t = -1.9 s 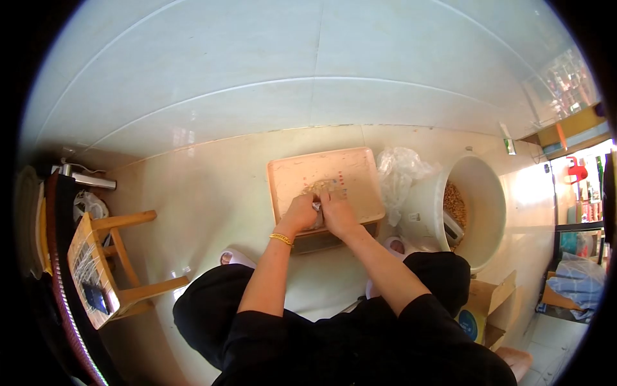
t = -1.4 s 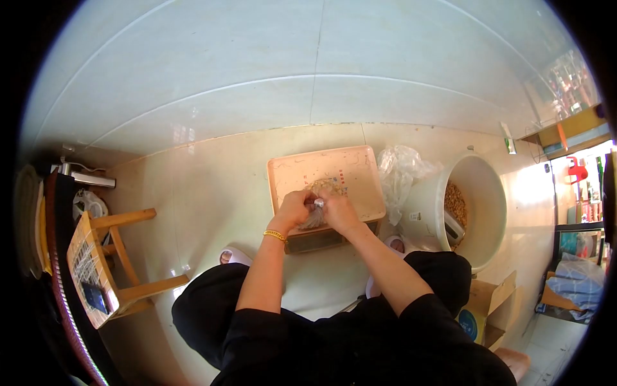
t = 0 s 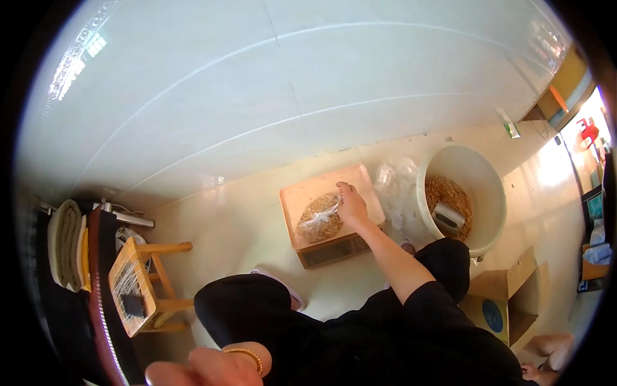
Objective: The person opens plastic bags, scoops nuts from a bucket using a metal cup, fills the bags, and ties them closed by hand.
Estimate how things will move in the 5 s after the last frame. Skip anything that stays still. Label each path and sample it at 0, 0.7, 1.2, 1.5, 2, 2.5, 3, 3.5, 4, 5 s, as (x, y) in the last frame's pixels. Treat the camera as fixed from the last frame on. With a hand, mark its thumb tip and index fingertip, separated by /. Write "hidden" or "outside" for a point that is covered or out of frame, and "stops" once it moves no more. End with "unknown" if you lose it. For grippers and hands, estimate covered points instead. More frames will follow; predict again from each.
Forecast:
clear bag filled with nuts: (321, 218) (317, 219) (314, 220) (314, 221) (332, 200) (469, 243) (492, 303) (529, 292) (521, 304) hidden
right hand: (342, 200)/(339, 184) (306, 228)/(304, 212) (318, 222)/(317, 213) (320, 224)/(318, 215) (335, 187)/(337, 182) (493, 240)/(498, 243) (508, 297)/(511, 302) (543, 290)/(543, 295) (527, 303)/(529, 303) (490, 307)/(487, 305)

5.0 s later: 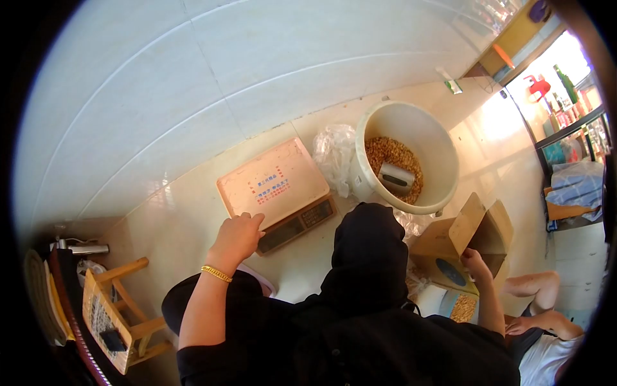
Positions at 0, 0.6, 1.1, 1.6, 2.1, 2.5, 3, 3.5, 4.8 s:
open cardboard box: (463, 246) (463, 243) (464, 244) (462, 243) (458, 246) (456, 245) (457, 245) (459, 249) (446, 251)
right hand: (460, 259)/(457, 258) (450, 234)/(452, 238) (452, 242)/(454, 245) (449, 239)/(450, 243) (450, 237)/(448, 232) (444, 226)/(442, 224) (469, 249)/(476, 238) (449, 272)/(451, 274) (397, 250)/(396, 241)

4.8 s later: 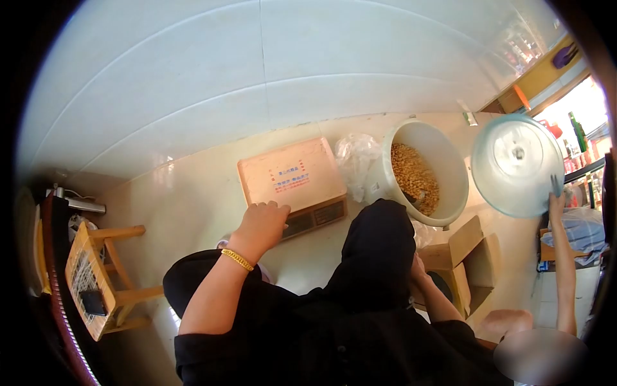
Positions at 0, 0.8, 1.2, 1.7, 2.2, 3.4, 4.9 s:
empty clear plastic bag: hidden hidden hidden hidden (323, 180) (268, 143) (271, 172)
left hand: (284, 226)/(283, 212) (282, 223)/(283, 211) (285, 225)/(286, 213) (283, 223)/(283, 209) (302, 200)/(300, 170) (285, 172)/(267, 149) (195, 149)/(209, 136)
right hand: (401, 258)/(401, 250) (383, 249)/(383, 247) (382, 249)/(382, 247) (376, 237)/(374, 236) (348, 170)/(342, 168) (300, 146)/(297, 153) (340, 117)/(333, 110)

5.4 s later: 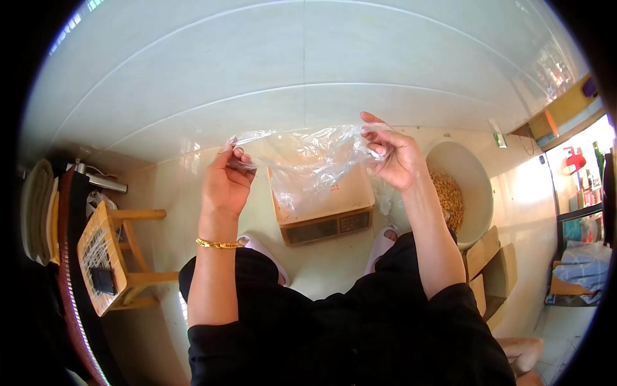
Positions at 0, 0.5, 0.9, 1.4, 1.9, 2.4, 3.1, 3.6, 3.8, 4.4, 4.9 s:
empty clear plastic bag: (310, 166) (310, 171) (302, 185) (290, 178) (294, 192) (311, 190) (311, 178) (313, 175) (315, 177) (306, 174) (314, 170)
metal cup: hidden hidden hidden hidden hidden hidden (431, 213) (452, 210) (455, 195) (449, 193) (444, 196)
left hand: (231, 145)/(237, 140) (262, 154)/(267, 132) (258, 151)/(258, 128) (263, 149)/(271, 132) (272, 151)/(286, 137) (266, 146)/(278, 132) (286, 143)/(296, 131) (292, 137)/(300, 129) (294, 139)/(302, 131) (297, 145)/(306, 136) (305, 143)/(314, 134)
right hand: (380, 133)/(365, 120) (370, 136)/(367, 115) (348, 159)/(345, 143) (320, 202)/(321, 192) (307, 212)/(320, 209) (352, 175)/(346, 167) (429, 216)/(431, 217) (445, 193)/(456, 195) (454, 187)/(463, 188) (438, 197)/(445, 199) (437, 200)/(446, 205)

